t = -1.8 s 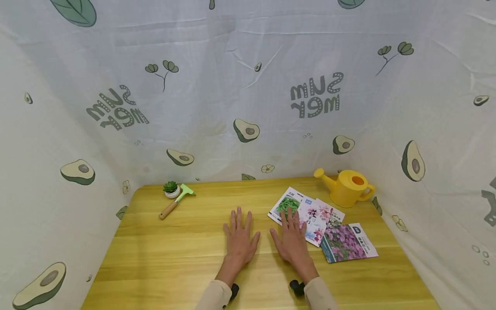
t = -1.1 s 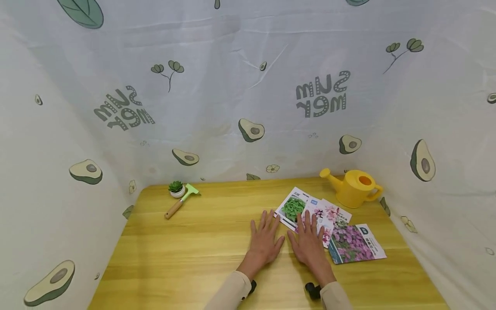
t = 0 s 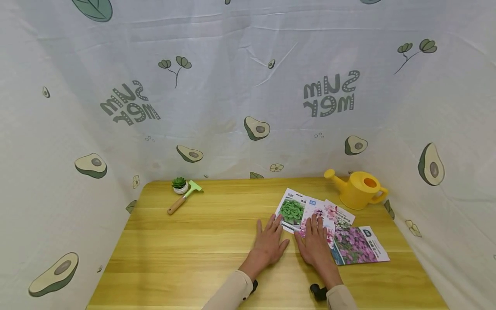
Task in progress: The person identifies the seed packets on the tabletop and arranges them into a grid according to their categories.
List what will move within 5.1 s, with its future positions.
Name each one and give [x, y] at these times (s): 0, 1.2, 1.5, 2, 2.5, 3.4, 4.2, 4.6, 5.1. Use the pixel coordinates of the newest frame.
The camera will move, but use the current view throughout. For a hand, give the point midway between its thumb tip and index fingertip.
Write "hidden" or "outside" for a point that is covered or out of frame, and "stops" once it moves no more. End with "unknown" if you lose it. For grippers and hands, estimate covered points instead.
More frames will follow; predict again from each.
green herb seed packet: [292, 211] [283, 216] [280, 219] [275, 219] [272, 221] [263, 230] [259, 234] [255, 237] [252, 242]
left hand: [295, 233] [287, 235] [287, 236] [285, 236] [284, 236] [274, 247] [269, 251] [266, 255] unknown

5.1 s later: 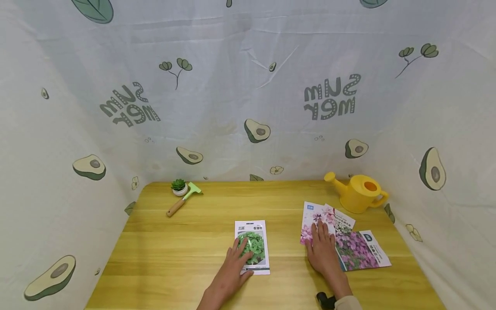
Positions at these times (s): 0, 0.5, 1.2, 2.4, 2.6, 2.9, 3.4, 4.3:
green herb seed packet: [252, 245] [249, 250] [247, 256] stops
pink blossom seed packet: [318, 224] [318, 224] [318, 224] [318, 224] [316, 224] [314, 224] [308, 224] [302, 226]
right hand: [321, 234] [320, 235] [320, 234] [320, 234] [318, 234] [316, 234] [310, 235] [304, 237]

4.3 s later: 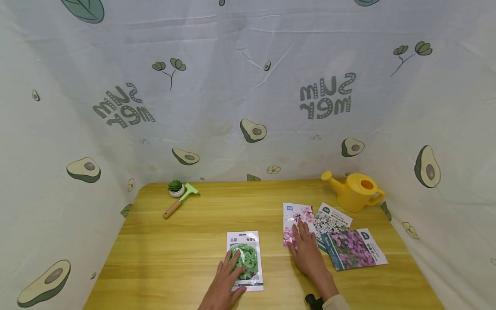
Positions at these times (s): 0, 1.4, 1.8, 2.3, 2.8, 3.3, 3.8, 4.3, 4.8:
pink blossom seed packet: [299, 226] [291, 235] [290, 238] [288, 239] [286, 243] [285, 247] [284, 250] [283, 254] [282, 256]
right hand: [302, 237] [293, 246] [291, 250] [290, 252] [288, 257] [287, 261] [285, 265] [284, 269] [284, 271]

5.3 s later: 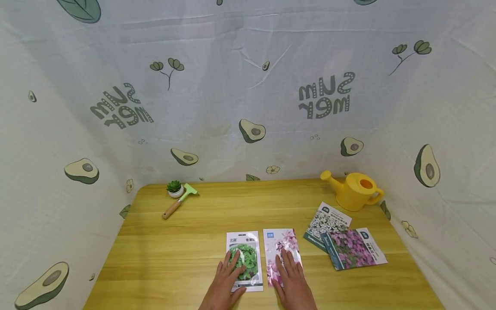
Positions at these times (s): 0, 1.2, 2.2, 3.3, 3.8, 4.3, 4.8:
left hand: [256, 282] [257, 277] [301, 263] [333, 254] stops
right hand: [283, 272] [284, 261] [317, 250] [334, 256] stops

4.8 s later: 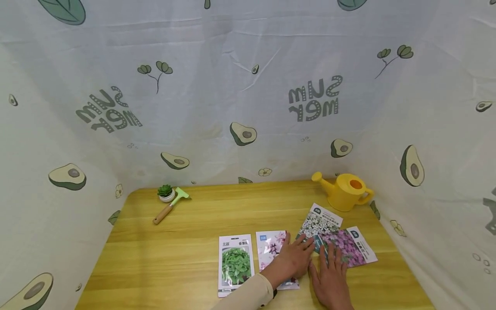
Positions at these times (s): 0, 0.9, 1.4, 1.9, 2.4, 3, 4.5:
white flower seed packet: [319, 226] [309, 217] [303, 213] [299, 211] [296, 210] [292, 207] [275, 204]
left hand: [325, 255] [316, 242] [312, 237] [309, 235] [307, 233] [303, 230] [286, 227]

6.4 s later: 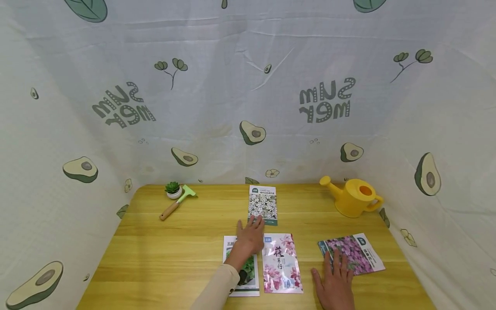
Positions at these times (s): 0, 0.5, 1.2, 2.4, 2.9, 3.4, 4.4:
white flower seed packet: [263, 205] [258, 205] [253, 204] [247, 205] [244, 206] hidden hidden
left hand: [273, 228] [269, 228] [264, 228] [258, 230] [255, 230] unknown

